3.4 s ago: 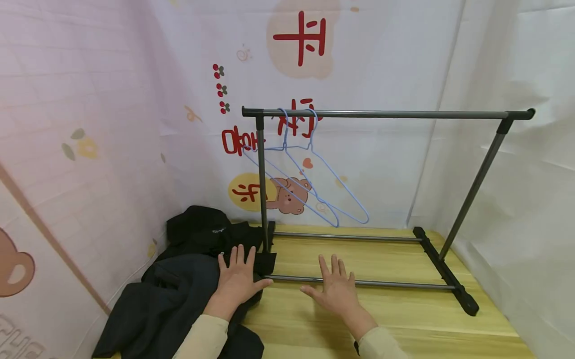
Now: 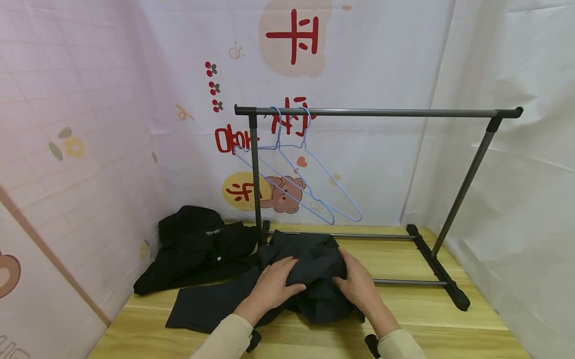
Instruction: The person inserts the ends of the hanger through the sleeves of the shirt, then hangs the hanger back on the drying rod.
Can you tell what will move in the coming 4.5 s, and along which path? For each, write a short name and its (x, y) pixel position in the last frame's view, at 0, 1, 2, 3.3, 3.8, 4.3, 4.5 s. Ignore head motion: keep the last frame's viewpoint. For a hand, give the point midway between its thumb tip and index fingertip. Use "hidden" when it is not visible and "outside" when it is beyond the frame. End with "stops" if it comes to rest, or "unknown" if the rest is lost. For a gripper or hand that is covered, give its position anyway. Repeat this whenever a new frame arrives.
dark gray collared shirt: (304, 279) (294, 283) (296, 284) (295, 291) stops
left hand: (298, 272) (273, 277) (276, 262) (263, 275) stops
right hand: (339, 266) (315, 274) (309, 275) (326, 277) (360, 237) (346, 177) (327, 167)

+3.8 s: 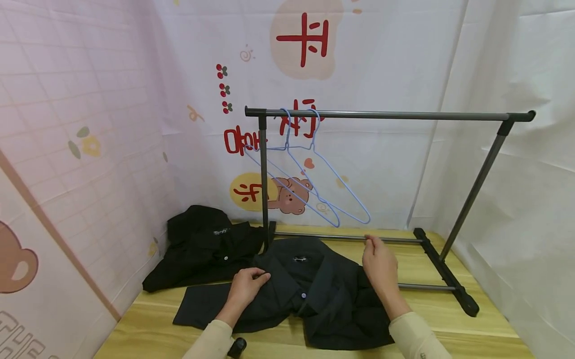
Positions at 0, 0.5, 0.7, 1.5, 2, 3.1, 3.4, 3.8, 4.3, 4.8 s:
light blue wire hanger: (316, 165) (316, 165) (317, 165) (332, 157) (364, 208) (368, 255) (363, 259) (354, 264) (352, 264) (349, 266)
right hand: (367, 239) (355, 179) (336, 168) (355, 159) (390, 212) (395, 255) (390, 260) (381, 264) stops

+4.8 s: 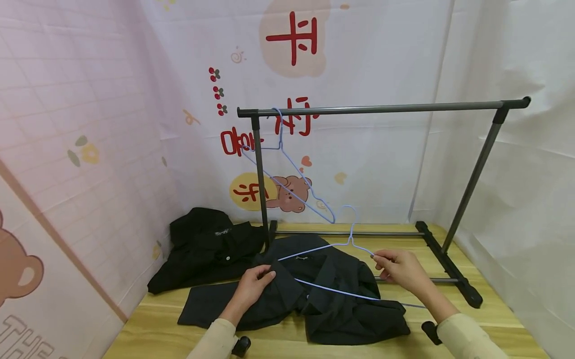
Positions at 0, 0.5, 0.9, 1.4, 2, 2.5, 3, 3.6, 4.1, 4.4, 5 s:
light blue wire hanger: (348, 261) (345, 261) (346, 261) (338, 260) (313, 266) (318, 274) (320, 277) (322, 281) stops
left hand: (275, 272) (276, 274) (277, 275) (283, 272) (296, 269) (308, 275) (296, 281) (254, 289) (245, 305) (243, 311) (239, 306)
right hand: (375, 260) (373, 260) (372, 258) (365, 252) (335, 259) (310, 268) (319, 279) (321, 283) (322, 284) stops

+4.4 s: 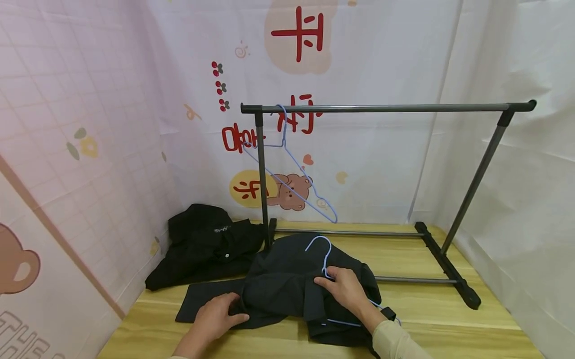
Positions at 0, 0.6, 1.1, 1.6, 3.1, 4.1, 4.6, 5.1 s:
left hand: (243, 309) (239, 304) (234, 298) (240, 300) (188, 284) (204, 285) (186, 294) (177, 301)

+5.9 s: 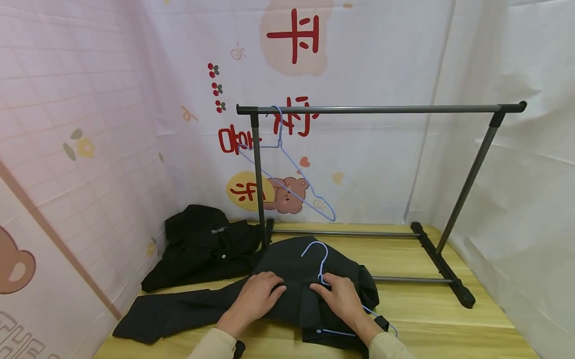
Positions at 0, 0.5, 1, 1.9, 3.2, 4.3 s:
light blue wire hanger: (319, 287) (318, 289) (318, 291) (318, 287) (296, 259) (293, 246)
left hand: (285, 288) (293, 293) (293, 295) (293, 289) (268, 259) (264, 252)
right hand: (318, 291) (317, 292) (316, 294) (318, 290) (354, 259) (327, 258)

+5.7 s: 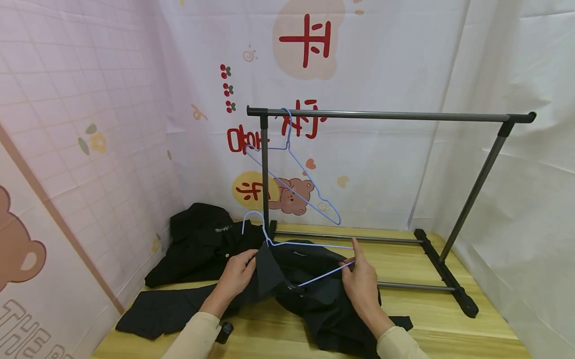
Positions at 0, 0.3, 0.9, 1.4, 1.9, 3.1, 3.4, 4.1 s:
light blue wire hanger: (277, 255) (275, 256) (269, 256) (278, 259) (280, 260) (301, 257) (287, 252) (301, 259)
left hand: (260, 257) (255, 256) (251, 255) (262, 254) (268, 256) (254, 267) (240, 262) (253, 268)
right hand: (350, 251) (347, 256) (347, 258) (332, 255) (326, 255) (341, 266) (360, 271) (348, 273)

